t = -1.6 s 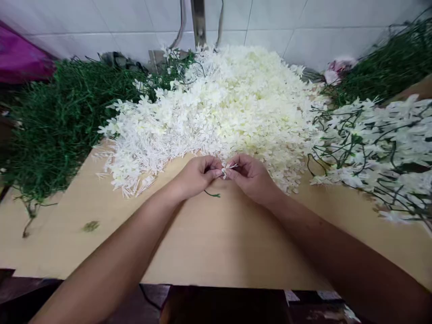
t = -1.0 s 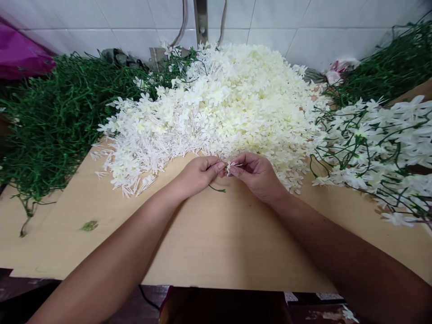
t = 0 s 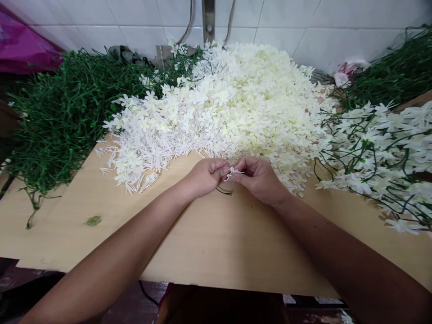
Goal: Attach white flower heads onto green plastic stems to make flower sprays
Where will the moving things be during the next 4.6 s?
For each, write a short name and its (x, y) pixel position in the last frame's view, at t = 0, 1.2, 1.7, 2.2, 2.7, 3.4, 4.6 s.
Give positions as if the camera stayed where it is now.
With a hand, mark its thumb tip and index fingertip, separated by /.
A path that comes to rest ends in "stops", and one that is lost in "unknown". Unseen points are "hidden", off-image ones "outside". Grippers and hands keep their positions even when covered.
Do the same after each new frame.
green plastic stem: (223, 191) (219, 190) (223, 187) (236, 180) (207, 199) stops
white flower head: (232, 172) (232, 170) (232, 166) (257, 179) (235, 195) stops
left hand: (231, 169)/(221, 178) (237, 164)/(226, 176) (230, 159)/(224, 172) (234, 171)/(231, 183) (221, 206)/(212, 203) (218, 150)/(220, 141) (213, 144)/(211, 141)
right hand: (223, 179)/(235, 174) (227, 176)/(236, 172) (226, 167)/(239, 167) (261, 189)/(267, 191) (219, 164)/(210, 163) (230, 142)/(230, 141) (233, 144)/(233, 143)

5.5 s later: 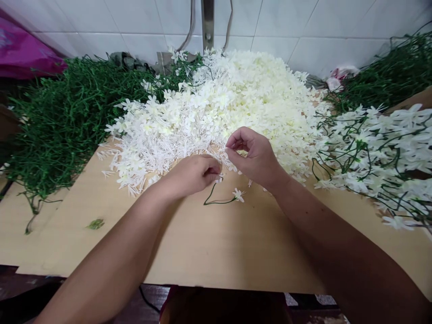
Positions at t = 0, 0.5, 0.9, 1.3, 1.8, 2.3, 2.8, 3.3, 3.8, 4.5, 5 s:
green plastic stem: (211, 200) (211, 200) (211, 200) (211, 200) (211, 200) (211, 200) (211, 200) (213, 192) (210, 188) stops
white flower head: (238, 195) (238, 195) (238, 195) (238, 195) (238, 195) (238, 195) (238, 195) (226, 192) (226, 193) (219, 199) (223, 196)
white flower head: (219, 178) (215, 152) (217, 152) (215, 153) (215, 154) (218, 151) (220, 154) (232, 165) (231, 165) (229, 169) (229, 170)
left hand: (216, 175)/(219, 178) (217, 152)/(209, 153) (219, 154)/(215, 154) (220, 153)/(215, 153) (218, 156)/(215, 152) (224, 156)/(215, 153) (227, 164)/(216, 166) (215, 176)/(216, 179) (226, 171)/(224, 168) (225, 171)/(221, 173) (223, 171)/(222, 175)
right hand: (229, 151)/(230, 149) (223, 152)/(226, 149) (226, 153)/(224, 153) (224, 154)/(223, 153) (228, 154)/(224, 155) (224, 153)/(219, 148) (219, 158)/(229, 156) (225, 170)/(233, 167) (228, 169)/(235, 165) (226, 174)/(234, 170) (225, 175)/(232, 171)

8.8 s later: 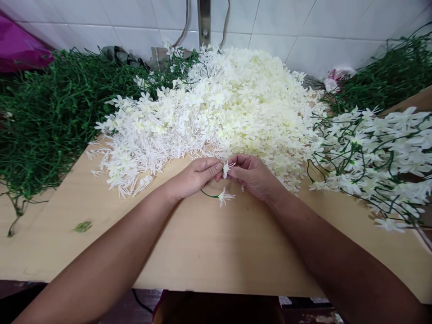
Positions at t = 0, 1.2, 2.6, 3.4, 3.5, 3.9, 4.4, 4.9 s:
left hand: (229, 166)/(217, 180) (227, 155)/(223, 172) (227, 162)/(226, 157) (226, 163)/(224, 163) (225, 163)/(222, 163) (227, 163)/(224, 164) (231, 163)/(225, 159) (227, 168)/(226, 169)
right hand: (222, 175)/(228, 167) (320, 172)/(298, 160) (240, 169)/(233, 167) (233, 164)/(229, 167) (233, 165)/(229, 167) (231, 165)/(228, 168) (236, 161)/(234, 164) (229, 167)/(230, 160)

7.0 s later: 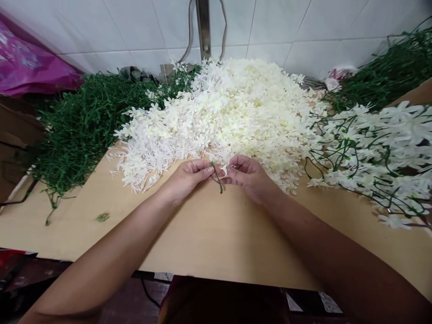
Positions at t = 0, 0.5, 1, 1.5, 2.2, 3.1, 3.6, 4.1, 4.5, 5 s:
green plastic stem: (217, 176) (216, 172) (218, 175) (217, 176) (217, 176) (215, 183) (215, 173) (201, 190) (202, 211) (202, 211)
white flower head: (226, 169) (222, 171) (223, 172) (222, 175) (220, 175) (219, 179) (220, 168) (225, 196) stops
left hand: (223, 170)/(219, 174) (219, 173)/(217, 185) (221, 173)/(213, 187) (222, 173)/(213, 187) (221, 172)/(211, 188) (225, 172)/(209, 185) (223, 161)/(213, 176) (213, 168)/(217, 170) (216, 183)/(220, 188) (207, 165)/(212, 168)
right hand: (224, 170)/(229, 171) (220, 170)/(227, 171) (218, 173)/(228, 174) (215, 181)/(227, 178) (214, 182)/(227, 180) (212, 184)/(227, 180) (214, 170)/(227, 168) (229, 191)/(226, 197) (211, 158)/(210, 157) (221, 148)/(221, 148)

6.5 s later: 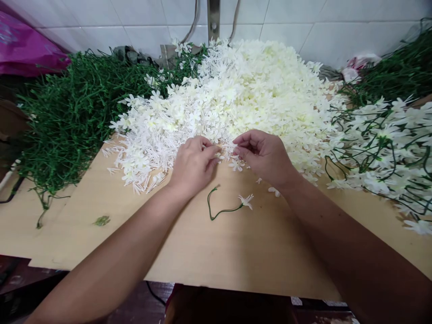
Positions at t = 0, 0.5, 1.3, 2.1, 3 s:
white flower head: hidden (211, 144) (219, 154) stops
left hand: (213, 157)/(219, 151) (208, 143)/(210, 141) (226, 153)/(222, 151) (225, 154)/(217, 150) (219, 162)/(207, 167)
right hand: (235, 150)/(233, 145) (227, 154)/(228, 157) (228, 155)/(229, 162) (227, 154)/(227, 157) (223, 155)/(230, 154)

